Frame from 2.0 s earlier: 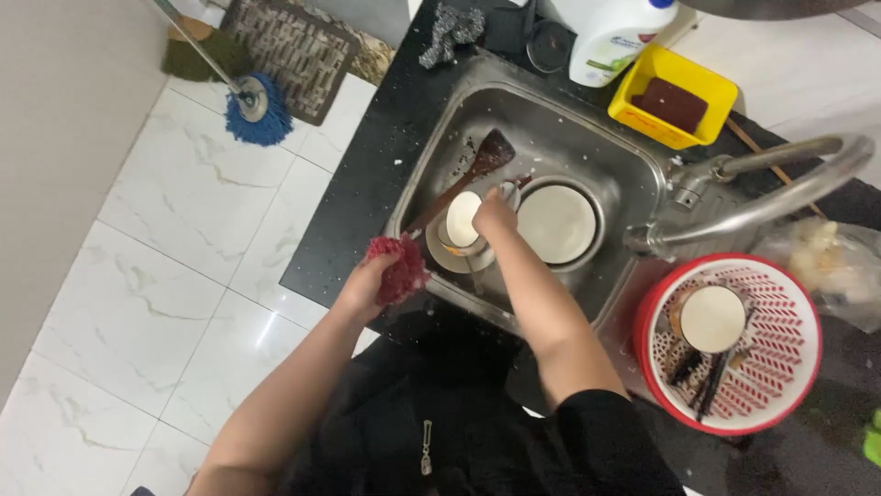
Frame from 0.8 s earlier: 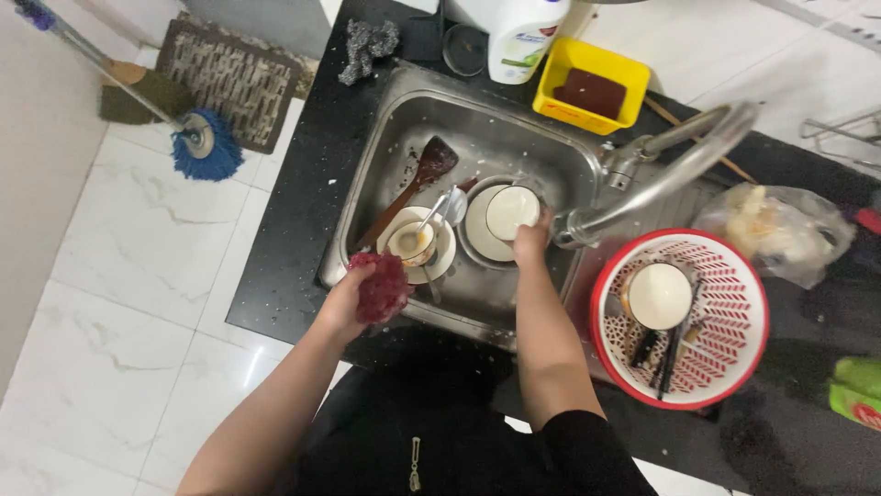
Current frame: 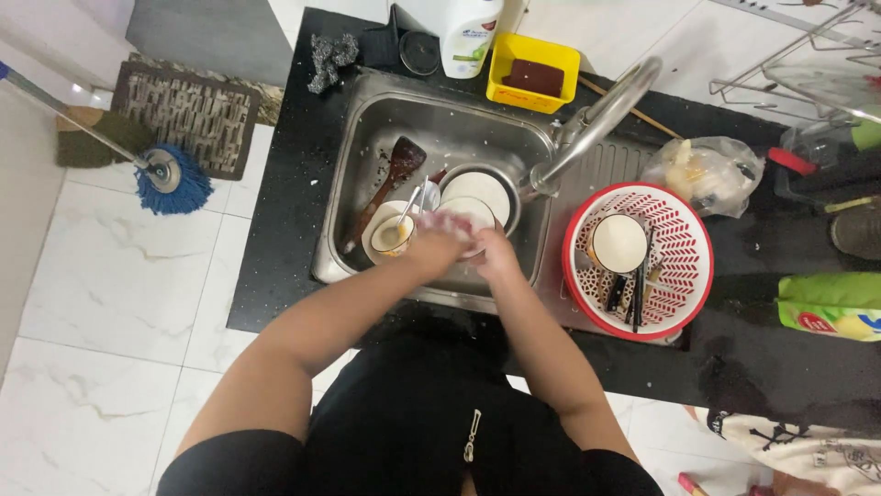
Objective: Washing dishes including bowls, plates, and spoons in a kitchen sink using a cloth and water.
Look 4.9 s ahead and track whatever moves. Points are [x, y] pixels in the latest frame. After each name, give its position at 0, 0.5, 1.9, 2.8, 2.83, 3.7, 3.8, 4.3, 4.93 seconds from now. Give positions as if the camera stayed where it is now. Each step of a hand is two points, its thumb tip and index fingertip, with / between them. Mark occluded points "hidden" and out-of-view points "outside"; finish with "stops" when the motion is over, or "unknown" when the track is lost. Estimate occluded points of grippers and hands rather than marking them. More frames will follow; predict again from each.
red mesh dishcloth: [454, 231] [469, 241] [369, 239] [337, 272] [338, 272] [465, 243] [457, 236] [474, 243] [471, 224]
small white bowl with dark rim: [465, 225] [467, 234] [631, 239] stops
small white bowl with yellow pattern: [392, 234] [392, 234] [392, 234] [391, 234] [391, 234] [452, 237] [461, 244] [463, 229] [477, 223]
left hand: [463, 253]/[468, 241] [451, 287]/[462, 257] [335, 222]/[358, 224] [303, 252]/[325, 259] [304, 251]/[325, 259] [480, 304]/[471, 275] [444, 254]/[445, 253] [471, 270]/[468, 258] [459, 255]/[456, 256]
right hand: [473, 233]/[482, 214] [462, 240]/[453, 236] [626, 256]/[635, 259] [392, 232]/[415, 221] [395, 232]/[414, 220] [471, 219]/[477, 213] [460, 236]/[473, 213] [474, 230]/[489, 208] [489, 220]/[498, 197]

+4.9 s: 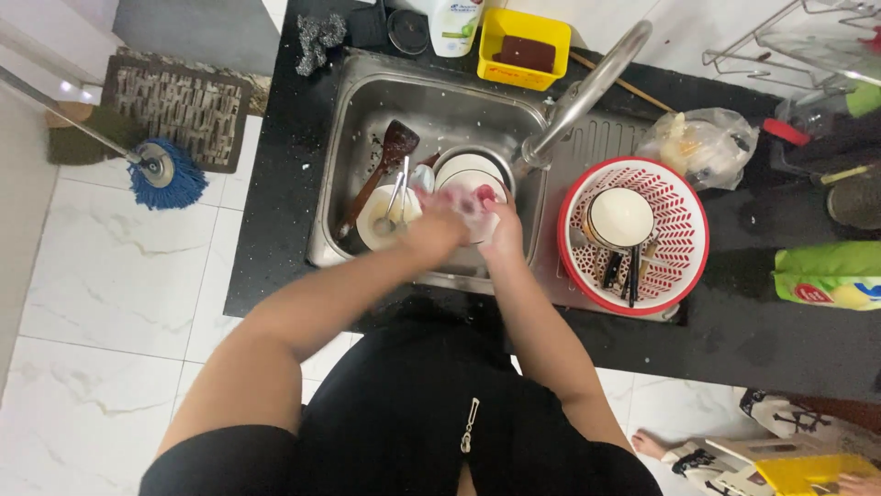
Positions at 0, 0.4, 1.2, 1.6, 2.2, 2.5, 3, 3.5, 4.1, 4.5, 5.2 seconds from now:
red mesh dishcloth: [465, 207] [453, 208] [468, 231] [470, 219] [448, 213] [460, 250] [452, 232] [444, 213] [451, 234] [455, 243] [469, 205]
small white bowl with yellow pattern: [471, 204] [470, 213] [490, 239] [513, 260] [460, 283] [471, 269] [463, 281] [493, 227] [475, 254] [480, 270] [485, 240]
left hand: [454, 239]/[451, 239] [441, 239]/[437, 240] [457, 259]/[453, 254] [470, 239]/[479, 222] [467, 263]/[470, 254] [460, 247]/[444, 250] [459, 256]/[463, 246] [447, 207]/[451, 202] [458, 236]/[472, 215] [465, 239]/[474, 224] [470, 220]/[457, 200]
right hand: [482, 201]/[491, 178] [477, 202]/[488, 180] [481, 251]/[488, 215] [506, 270]/[516, 234] [465, 275]/[462, 270] [478, 268]/[479, 237] [465, 256]/[456, 251] [510, 218]/[509, 225] [486, 237]/[500, 224] [475, 236]/[486, 229] [506, 216]/[504, 210]

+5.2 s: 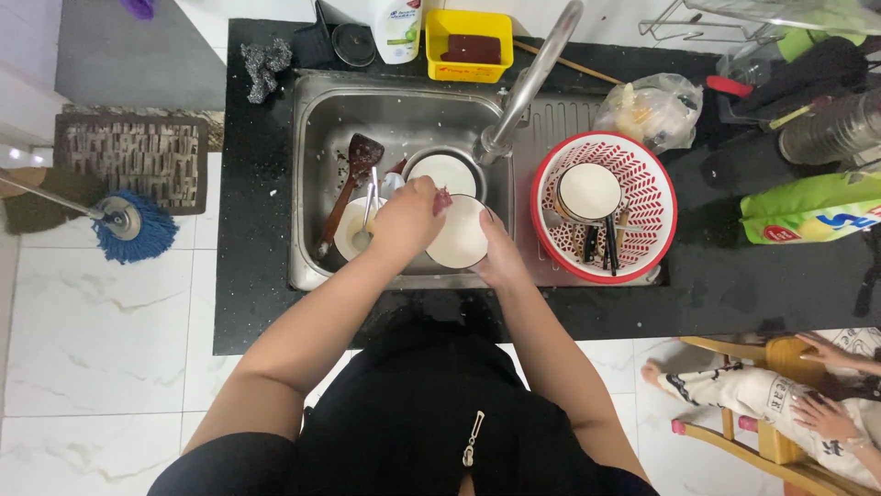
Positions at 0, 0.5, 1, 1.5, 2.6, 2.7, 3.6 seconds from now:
red mesh dishcloth: [439, 203] [478, 237] [488, 220] [433, 198] [320, 252] [316, 251] [304, 260]
small white bowl with yellow pattern: [457, 231] [465, 226] [467, 214] [491, 211] [601, 184] [595, 186] [596, 177]
left hand: [443, 217]/[426, 199] [478, 253]/[477, 239] [493, 229]/[488, 210] [427, 214]/[419, 190] [329, 266]/[321, 250] [284, 253]/[296, 231] [281, 248]/[306, 237]
right hand: [476, 206]/[474, 202] [498, 206]/[486, 191] [512, 193]/[487, 179] [492, 221]/[509, 206] [614, 197]/[617, 205] [606, 202]/[614, 207] [392, 228]/[394, 223]

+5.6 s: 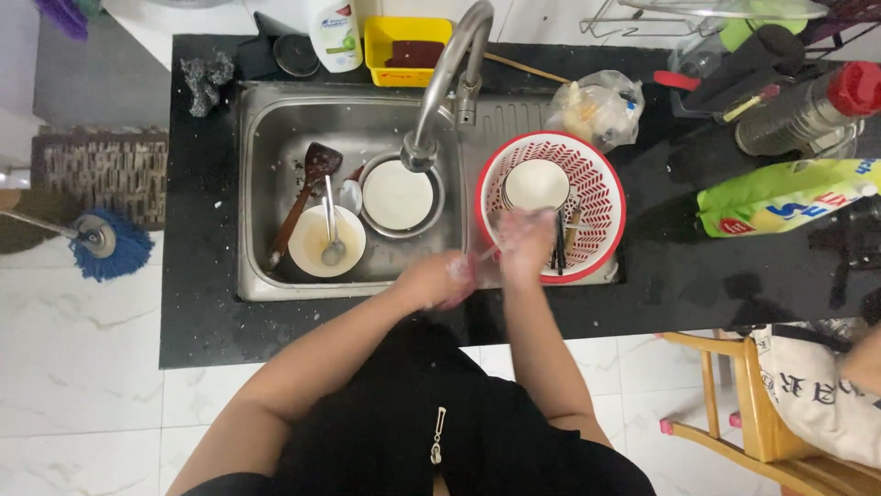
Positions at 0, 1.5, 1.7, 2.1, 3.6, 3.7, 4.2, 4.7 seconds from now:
red mesh dishcloth: [460, 276] [235, 264] [241, 265] [310, 237] [405, 249] [404, 252] [401, 246] [353, 259]
metal spoon: [489, 254] [537, 249] stops
metal spoon: [333, 220] hidden [323, 233] [304, 202] [423, 231] [424, 231] [420, 230] [560, 196]
left hand: [475, 282]/[463, 265] [215, 229]/[248, 234] [223, 233]/[245, 232] [323, 255]/[330, 225] [416, 238]/[400, 229] [415, 248]/[403, 232] [408, 246]/[400, 222] [386, 259]/[371, 245]
right hand: [545, 216]/[538, 211] [341, 238]/[346, 218] [338, 231]/[342, 226] [328, 225]/[333, 236] [419, 228]/[421, 224] [420, 233]/[422, 228] [417, 230]/[423, 222] [571, 196]/[568, 193]

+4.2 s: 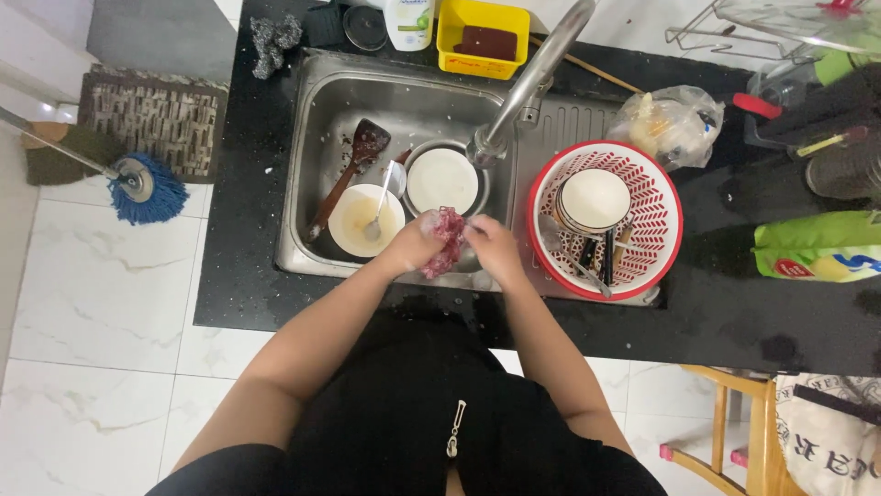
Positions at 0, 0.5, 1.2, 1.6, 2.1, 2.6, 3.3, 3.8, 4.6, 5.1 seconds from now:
red mesh dishcloth: [443, 240] [395, 246] [318, 229] [325, 230] [311, 221] [400, 195] [472, 244] [341, 219] [309, 214] [293, 219]
metal spoon: [465, 227] [616, 216] [587, 261] [587, 261] [587, 261] [587, 261] [587, 261] hidden hidden hidden
metal spoon: [381, 200] [381, 200] [381, 200] [385, 201] [376, 200] [432, 223] [500, 221] [620, 288] [606, 281] [594, 268]
left hand: [451, 241]/[445, 216] [428, 252]/[413, 234] [323, 217]/[326, 212] [325, 227]/[329, 203] [320, 215]/[320, 206] [408, 193]/[399, 181] [478, 252]/[474, 229] [365, 220]/[348, 218] [312, 204]/[318, 204] [279, 189]/[288, 196]
right hand: [462, 226]/[467, 219] [628, 218]/[624, 214] [493, 230]/[496, 224] [395, 184]/[392, 175] [414, 204]/[421, 209] [461, 246]/[465, 238] [500, 209]/[479, 205] [575, 242]/[583, 248] [553, 242]/[557, 239] [394, 227]/[410, 232]

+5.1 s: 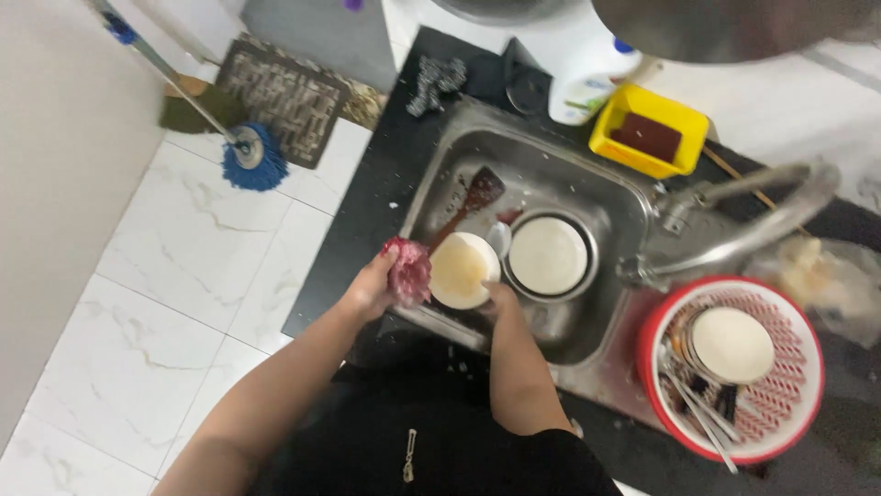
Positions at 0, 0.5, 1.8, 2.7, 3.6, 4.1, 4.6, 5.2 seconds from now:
red mesh dishcloth: [407, 270] [385, 270] [524, 271] [527, 313] [549, 321] [485, 264] [500, 269] [512, 256]
large white bowl with yellow flowers: [463, 270] [470, 274] [549, 318] [554, 292] [539, 311] [544, 289] [504, 334] [528, 325]
left hand: [407, 242]/[406, 242] [370, 240]/[379, 247] [546, 313]/[547, 292] [528, 319]/[534, 310] [541, 327]/[540, 315] [498, 288]/[476, 261] [516, 259]/[540, 254] [494, 276]/[526, 283]
right hand: [478, 278]/[490, 284] [476, 294]/[480, 295] [583, 307]/[576, 293] [568, 300]/[587, 272] [588, 291]/[559, 284] [551, 310]/[581, 284] [505, 317]/[503, 309] [541, 303]/[542, 303]

